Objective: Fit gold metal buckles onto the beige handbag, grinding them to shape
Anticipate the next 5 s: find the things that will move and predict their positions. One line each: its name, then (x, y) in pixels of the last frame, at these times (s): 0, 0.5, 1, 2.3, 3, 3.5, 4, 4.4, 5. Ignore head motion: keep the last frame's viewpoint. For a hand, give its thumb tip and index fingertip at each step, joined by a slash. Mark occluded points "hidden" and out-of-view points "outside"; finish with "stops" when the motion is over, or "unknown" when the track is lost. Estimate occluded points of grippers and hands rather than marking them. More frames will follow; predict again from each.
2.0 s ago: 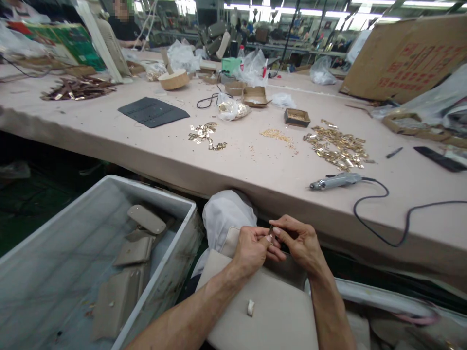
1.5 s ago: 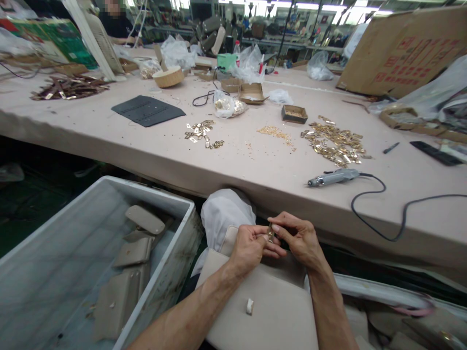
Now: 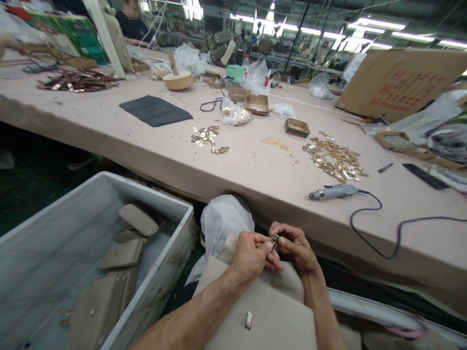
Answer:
gold metal buckle: (275, 242) (273, 242) (270, 241) (258, 229) (258, 229) (258, 230) (261, 233) (268, 234) (271, 236)
gray corded rotary tool: (333, 193) (333, 193) (337, 190) (292, 161) (290, 161) (295, 164) (300, 167) (340, 205) (346, 223)
beige handbag: (257, 311) (249, 278) (255, 275) (240, 256) (240, 258) (241, 258) (245, 277) (258, 306) (260, 310)
left hand: (282, 241)/(279, 252) (278, 236)/(275, 250) (275, 237)/(275, 250) (260, 228)/(263, 241) (260, 228)/(262, 244) (261, 228)/(262, 243) (265, 226)/(264, 241) (272, 235)/(272, 243) (270, 238)/(276, 248)
right hand: (280, 241)/(274, 240) (320, 191)/(330, 196) (335, 185)/(338, 188) (291, 150)/(295, 154) (291, 148)/(294, 154) unknown

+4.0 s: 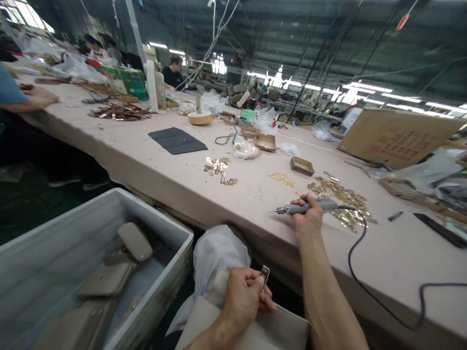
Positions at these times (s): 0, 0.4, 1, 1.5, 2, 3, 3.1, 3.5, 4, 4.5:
gold metal buckle: (265, 275) (272, 277) (275, 280) (274, 282) (274, 291) (278, 282) (277, 282) (272, 278) stops
gray corded rotary tool: (306, 207) (347, 257) (353, 279) (330, 279) (314, 289) (343, 229) (332, 216) (303, 198) stops
beige handbag: (244, 330) outside outside outside outside (258, 340) (258, 336) (248, 316) (240, 300) (239, 302)
left hand: (270, 268)/(268, 286) (277, 279)/(277, 290) (274, 283)/(281, 296) (276, 284)/(281, 300) (279, 293)/(283, 313) (282, 287)/(282, 299) (282, 286)/(280, 298) (277, 281)/(275, 292) stops
right hand: (306, 192)/(310, 197) (332, 237)/(339, 240) (322, 253)/(328, 254) (288, 267)/(294, 268) (281, 307)/(287, 293) (339, 212)/(344, 216) (329, 203)/(335, 206) (302, 185)/(307, 191) (308, 184)/(306, 188) (303, 185)/(304, 188)

